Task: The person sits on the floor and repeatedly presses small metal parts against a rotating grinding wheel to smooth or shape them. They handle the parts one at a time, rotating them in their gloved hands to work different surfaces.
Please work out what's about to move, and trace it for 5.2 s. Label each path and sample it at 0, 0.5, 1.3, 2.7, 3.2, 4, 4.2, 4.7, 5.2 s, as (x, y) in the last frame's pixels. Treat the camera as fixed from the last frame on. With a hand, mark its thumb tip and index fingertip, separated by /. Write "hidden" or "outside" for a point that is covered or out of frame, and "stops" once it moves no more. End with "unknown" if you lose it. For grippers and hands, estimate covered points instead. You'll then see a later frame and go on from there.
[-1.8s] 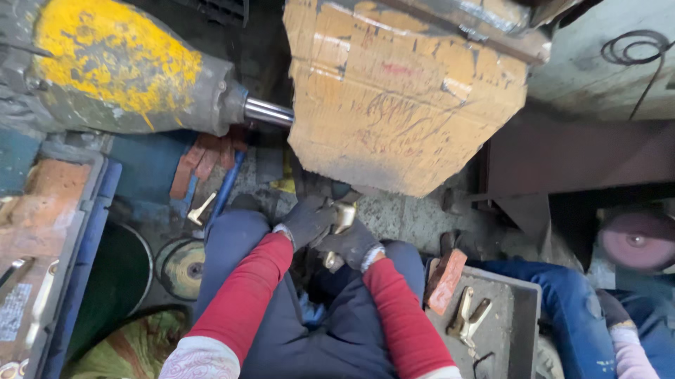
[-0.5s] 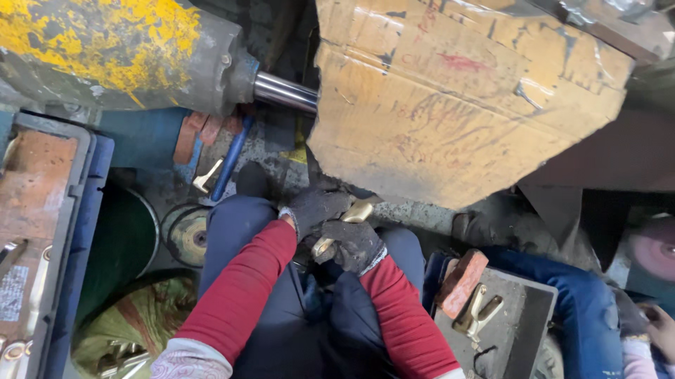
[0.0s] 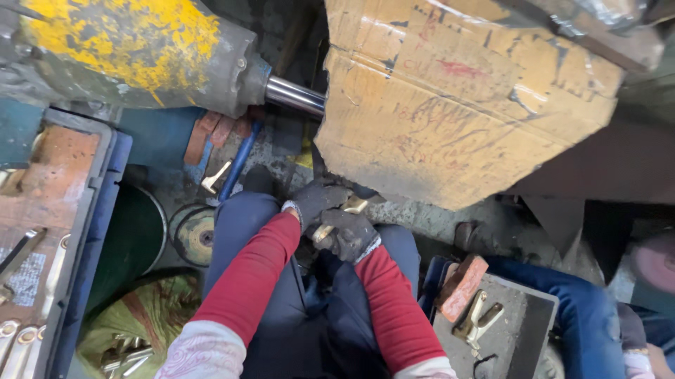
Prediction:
brass lever handle: (341, 218) (352, 229) (368, 206) (359, 210) (361, 214) (353, 224) (362, 229) (350, 220) (359, 224)
left hand: (341, 209)/(346, 200) (345, 214)/(347, 210) (362, 215)/(350, 207) (348, 210)/(343, 208) (353, 210)/(346, 208) (353, 203)/(345, 200) (360, 209)/(354, 208) (348, 203)/(346, 203) (348, 220)/(347, 213)
right hand: (330, 216)/(322, 228) (333, 244)/(329, 240) (368, 204)/(375, 192) (344, 237)/(344, 234) (350, 247)/(337, 244) (340, 255)/(330, 238) (344, 251)/(334, 244) (328, 259)/(324, 250) (341, 248)/(350, 247)

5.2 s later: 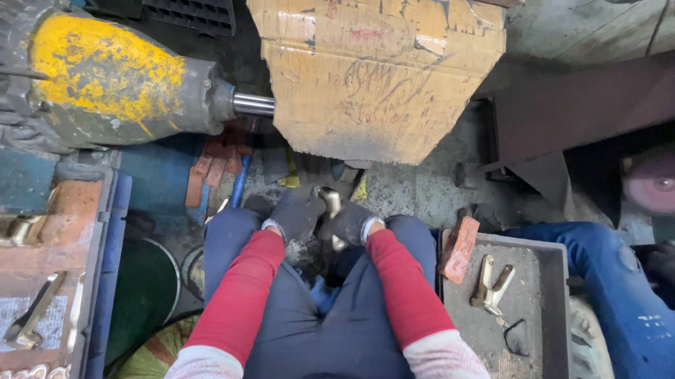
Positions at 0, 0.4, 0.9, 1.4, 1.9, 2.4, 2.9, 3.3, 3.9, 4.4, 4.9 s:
brass lever handle: (333, 208) (343, 201) (342, 193) (337, 194) (336, 215) (338, 192) (336, 204) (334, 212) (330, 201) (324, 204) (332, 212)
left hand: (320, 204)/(319, 200) (352, 216)/(351, 199) (349, 202)/(351, 197) (344, 196)/(337, 200) (348, 238)/(334, 193) (345, 203)/(340, 199) (339, 187)/(336, 171) (340, 235)/(329, 198) (339, 204)/(336, 199) (333, 188)/(331, 178) (335, 235)/(325, 189)
right hand: (323, 235)/(333, 234) (359, 200)/(358, 194) (347, 202)/(353, 192) (336, 215)/(339, 207) (337, 214)/(340, 204) (333, 207)/(333, 206) (333, 228)/(323, 224) (330, 232)/(330, 213) (324, 215)/(320, 200) (324, 208)/(319, 197) (327, 222)/(328, 206)

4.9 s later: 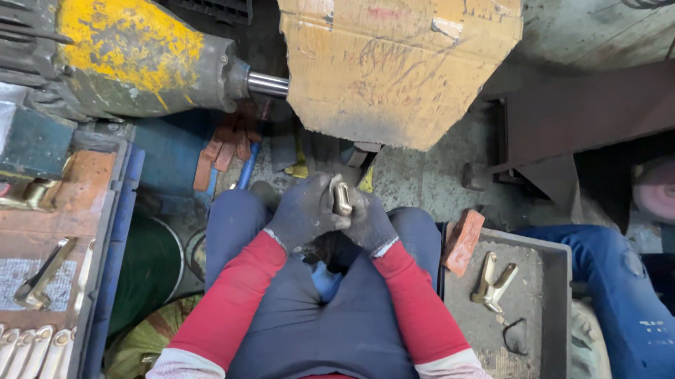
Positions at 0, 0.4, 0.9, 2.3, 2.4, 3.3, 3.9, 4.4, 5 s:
brass lever handle: (342, 199) (345, 190) (341, 189) (367, 244) (370, 244) (508, 266) (514, 289) stops
orange polishing compound bar: (463, 242) (463, 242) (463, 242) (463, 242) (463, 242) (463, 242) (463, 242) (418, 204) (335, 201)
left hand: (344, 224)/(336, 178) (348, 210)/(333, 188) (342, 187)/(327, 172) (349, 277)/(326, 239) (338, 250)/(316, 234) (321, 207)/(311, 197) (321, 209)/(306, 204) (309, 202)/(319, 191) (325, 191)/(328, 192)
right hand: (335, 212)/(338, 196) (333, 218)/(333, 204) (328, 222)/(329, 222) (334, 257)/(337, 256) (337, 254)/(344, 258) (487, 267)/(488, 275) (474, 242)/(498, 240) (419, 201)/(424, 185) (337, 194)/(335, 190)

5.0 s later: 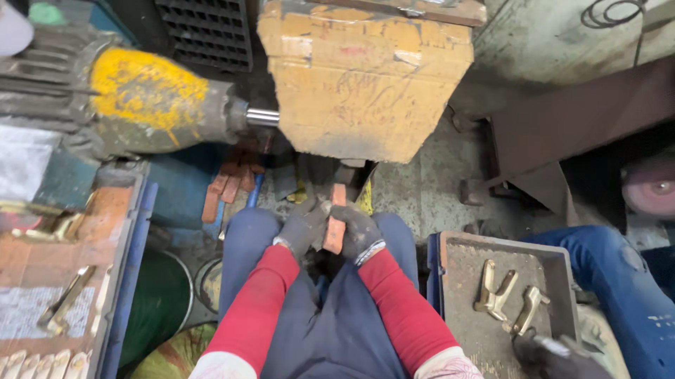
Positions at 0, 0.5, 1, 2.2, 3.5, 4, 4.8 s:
orange polishing compound bar: (336, 218) (404, 205) hidden (452, 252) stops
brass lever handle: hidden hidden hidden (135, 263) (337, 212) (347, 207) (336, 202)
left hand: (326, 208)/(329, 209) (309, 214)/(308, 196) (111, 300)/(85, 295) (141, 298)/(116, 286) (334, 199)/(329, 198) (335, 194)/(339, 200) (332, 206)/(327, 201)
right hand: (337, 210)/(335, 207) (350, 207)/(347, 200) (341, 221)/(341, 212) (266, 260)/(251, 248) (328, 222)/(323, 213) (335, 213)/(337, 204) (330, 212)/(334, 199)

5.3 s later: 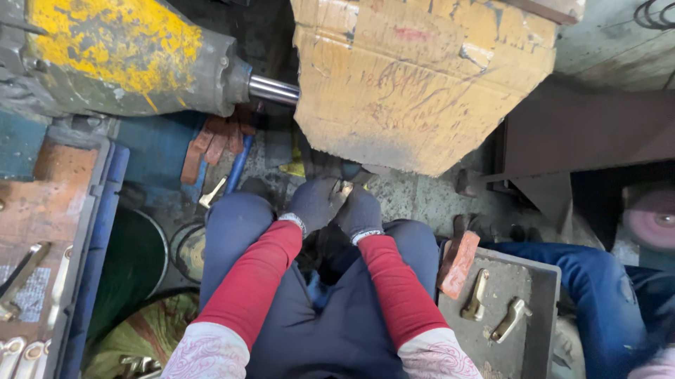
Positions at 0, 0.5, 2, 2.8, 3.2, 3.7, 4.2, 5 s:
orange polishing compound bar: (459, 264) (459, 264) (459, 264) (478, 241) (465, 231) (356, 218) (463, 245) (465, 269)
brass lever handle: (344, 191) (337, 197) (337, 218) (337, 203) (343, 185) (331, 185) (350, 196) (351, 217)
left hand: (348, 190)/(343, 189) (344, 195)/(336, 189) (331, 189)/(329, 184) (320, 198)/(327, 190) (326, 184)/(329, 175) (332, 181)/(334, 174) (322, 198)/(327, 181) (323, 208)/(336, 195)
right hand: (337, 194)/(344, 192) (324, 210)/(327, 200) (339, 199)/(330, 206) (462, 229)/(489, 223) (458, 228)/(463, 210) (342, 218)/(353, 196) (462, 239)/(477, 223) (353, 248)/(368, 210)

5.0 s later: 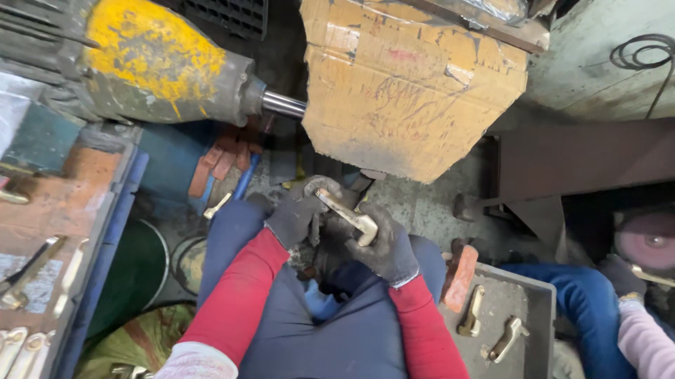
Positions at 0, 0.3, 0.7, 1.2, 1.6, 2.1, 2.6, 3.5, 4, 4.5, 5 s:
brass lever handle: (347, 215) (353, 206) (371, 210) (362, 208) (353, 208) (340, 195) (337, 205) (321, 201) (343, 213) (350, 250) (343, 219)
left hand: (321, 207)/(333, 196) (335, 199)/(340, 192) (351, 206)/(350, 208) (342, 205)/(343, 210) (334, 207)/(337, 211) (317, 219)/(325, 206) (321, 216)/(316, 206) (326, 203)/(323, 202) (314, 214)/(316, 205) (323, 218)/(328, 203) (334, 243)/(327, 206)
right hand: (348, 243)/(362, 207) (356, 233)/(367, 201) (370, 224)/(375, 210) (360, 218)/(366, 216) (352, 215)/(357, 222) (346, 200)/(350, 205) (375, 194)/(344, 201) (348, 190)/(333, 190) (382, 210)/(361, 208) (358, 262)/(342, 227) (366, 227)/(360, 209)

